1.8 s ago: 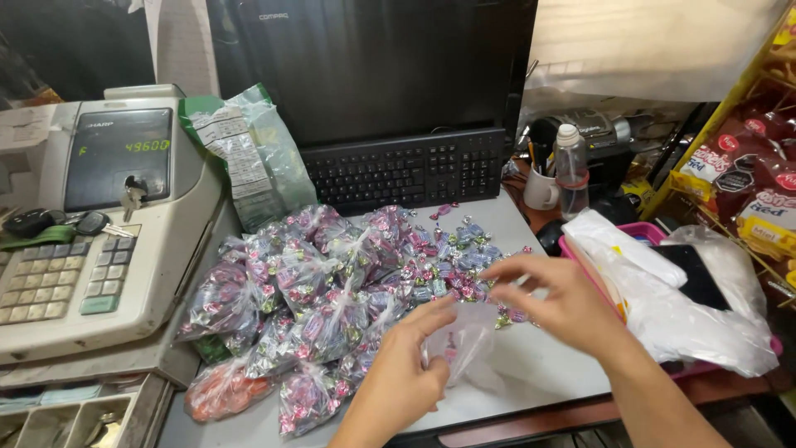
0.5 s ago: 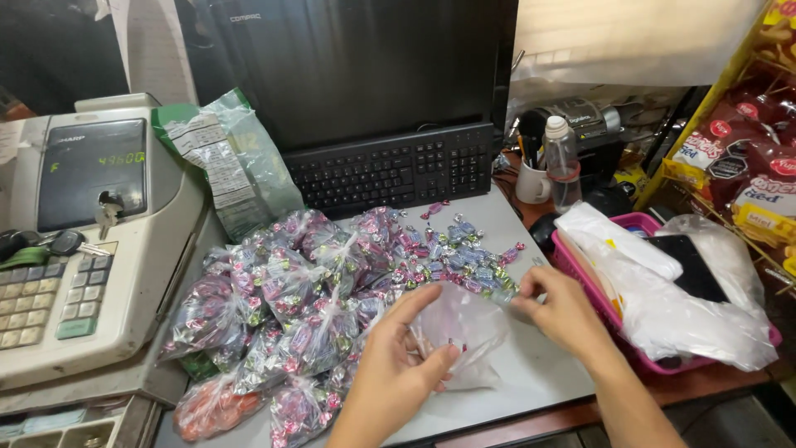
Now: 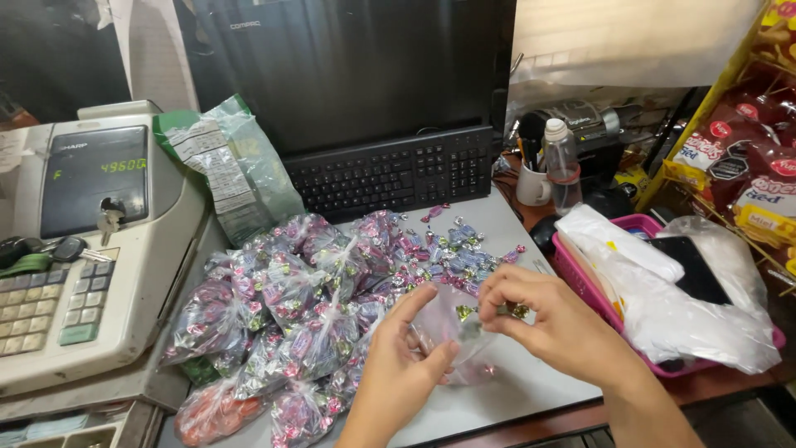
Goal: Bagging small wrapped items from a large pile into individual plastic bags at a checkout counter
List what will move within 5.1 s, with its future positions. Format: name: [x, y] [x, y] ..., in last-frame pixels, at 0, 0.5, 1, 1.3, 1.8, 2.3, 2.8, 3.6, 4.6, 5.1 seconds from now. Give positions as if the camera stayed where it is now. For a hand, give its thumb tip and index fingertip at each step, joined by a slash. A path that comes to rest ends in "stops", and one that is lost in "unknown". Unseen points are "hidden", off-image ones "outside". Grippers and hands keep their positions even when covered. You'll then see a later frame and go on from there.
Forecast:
clear plastic bag of candies: [453, 339] [428, 339] [445, 339] [441, 340] [441, 337] [447, 337] [454, 334] [364, 339] [428, 340] [439, 340]
left hand: [455, 343]/[442, 285] [426, 351]/[409, 291] [446, 350]/[428, 290] [441, 353]/[423, 293] [448, 345]/[430, 286] [446, 351]/[425, 291] [456, 351]/[435, 291] [354, 347]/[324, 268] [424, 352]/[399, 289] [439, 351]/[415, 285]
right hand: [478, 322]/[490, 327] [473, 321]/[476, 313] [477, 312]/[492, 307] [475, 281]/[481, 253] [494, 266]/[502, 259] [520, 290]/[507, 289] [490, 300]/[511, 289] [446, 306]/[442, 299] [466, 325]/[462, 322] [456, 296]/[453, 283]

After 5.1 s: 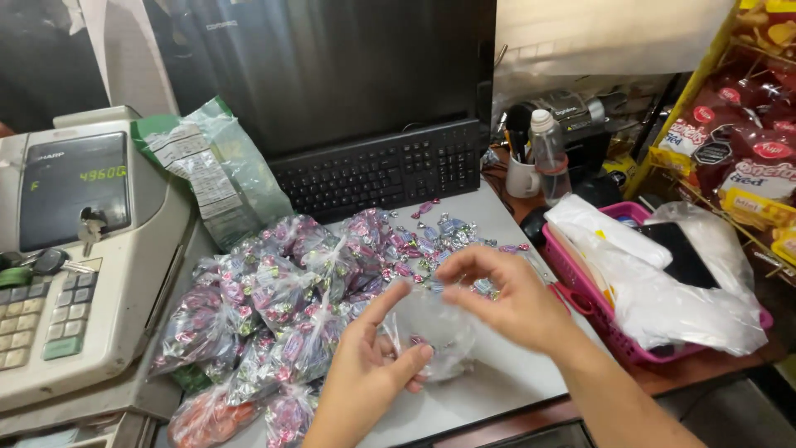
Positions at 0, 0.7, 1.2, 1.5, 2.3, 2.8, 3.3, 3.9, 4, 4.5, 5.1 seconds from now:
pink wrapped candy: hidden hidden hidden hidden hidden hidden [496, 261] [429, 332] [428, 326] hidden hidden
blue wrapped candy: hidden hidden hidden hidden hidden [498, 269] [512, 248] [517, 283] [489, 290] hidden hidden
left hand: [431, 347]/[405, 282] [436, 350]/[414, 286] [421, 346]/[403, 280] [428, 349]/[408, 283] [433, 351]/[410, 278] [425, 344]/[404, 278] [439, 341]/[419, 275] [429, 342]/[403, 275] stops
right hand: [446, 291]/[442, 278] [491, 289]/[504, 283] [464, 294]/[468, 288] [490, 304]/[501, 305] [499, 285]/[501, 281] [492, 279]/[492, 268] [517, 266]/[524, 265] [525, 292]/[534, 282] [502, 299]/[513, 284] [521, 255]/[510, 256] [479, 245]/[476, 238]

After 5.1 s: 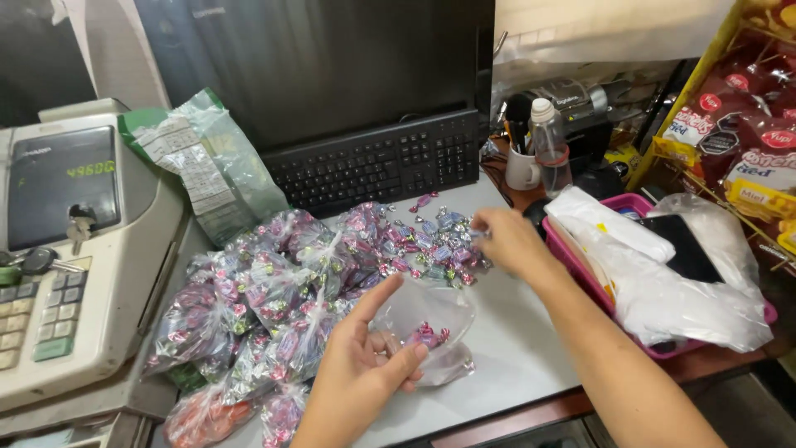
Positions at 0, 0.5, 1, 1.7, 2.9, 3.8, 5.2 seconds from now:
clear plastic bag of candies: [432, 333] [436, 330] [425, 337] [448, 323] [429, 319] [420, 320] [424, 350]
left hand: [425, 346]/[402, 276] [434, 343]/[411, 274] [423, 345]/[394, 277] [451, 331]/[423, 263] [431, 331]/[403, 267] [415, 336]/[388, 271] [411, 366]/[387, 292]
right hand: [477, 243]/[473, 236] [472, 274]/[480, 267] [431, 307]/[425, 285] [453, 284]/[464, 256] [488, 248]/[475, 240] [496, 253]/[491, 255] [491, 272]/[474, 274]

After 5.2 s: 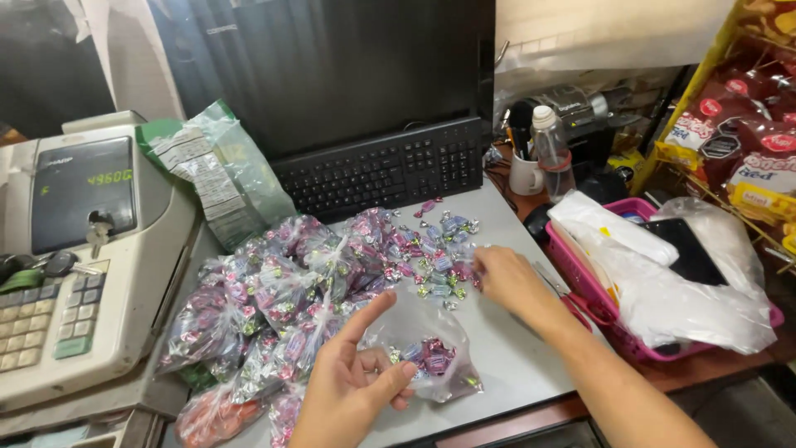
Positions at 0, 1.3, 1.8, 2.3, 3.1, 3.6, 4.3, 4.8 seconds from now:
clear plastic bag of candies: [427, 350] [426, 356] [422, 356] [432, 351] [438, 347] [453, 349] [478, 364] [434, 367]
left hand: [414, 365]/[390, 294] [414, 373]/[388, 300] [412, 369]/[386, 297] [423, 364]/[398, 293] [430, 361]/[405, 290] [440, 342]/[434, 285] [421, 336]/[425, 368] [464, 373]/[499, 370]
right hand: [494, 275]/[477, 277] [438, 263]/[434, 250] [459, 262]/[461, 254] [476, 245]/[469, 235] [452, 257]/[452, 248] [458, 314]/[473, 311] [456, 355]/[485, 343] unknown

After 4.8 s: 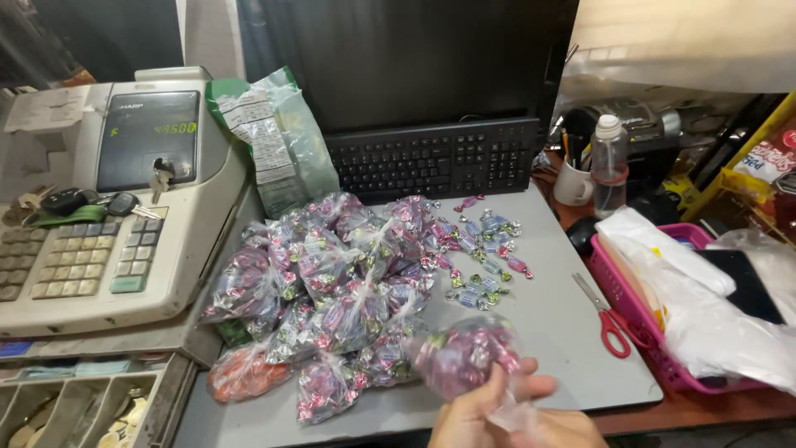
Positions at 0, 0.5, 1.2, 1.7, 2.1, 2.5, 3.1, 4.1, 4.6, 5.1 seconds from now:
clear plastic bag of candies: [468, 357] [481, 373] [485, 399] [501, 396] [504, 391] [506, 399] [544, 437] [419, 316] [472, 266] [472, 266]
left hand: [499, 367]/[533, 370] [497, 398]/[503, 441] [529, 408]/[532, 422] [519, 405]/[536, 410] [502, 406]/[500, 414] [509, 415]/[506, 408] [527, 446]/[537, 431] [413, 333]/[427, 312] [710, 376]/[729, 372] [725, 359]/[735, 356]

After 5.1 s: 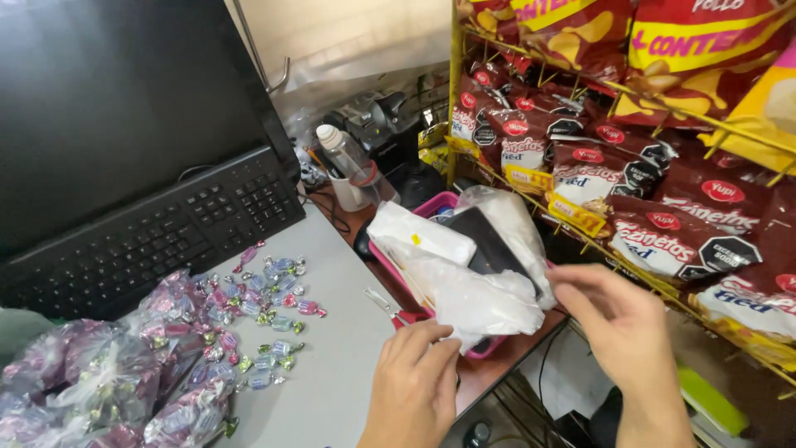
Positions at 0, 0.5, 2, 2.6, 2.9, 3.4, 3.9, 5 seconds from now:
empty clear plastic bag: hidden hidden hidden [523, 304] [514, 314] [548, 306] [614, 360] outside
left hand: [455, 351]/[462, 344] [520, 346]/[513, 311] [504, 329]/[500, 305] [526, 305]/[521, 307] [529, 316]/[525, 314] [486, 300]/[486, 303] [475, 309]/[481, 291] outside
right hand: [559, 285]/[551, 272] [553, 317]/[550, 325] [530, 300]/[545, 285] [541, 314]/[556, 291] [540, 308]/[535, 308] [628, 302]/[631, 310] [663, 399]/[659, 372] outside/[391, 428]

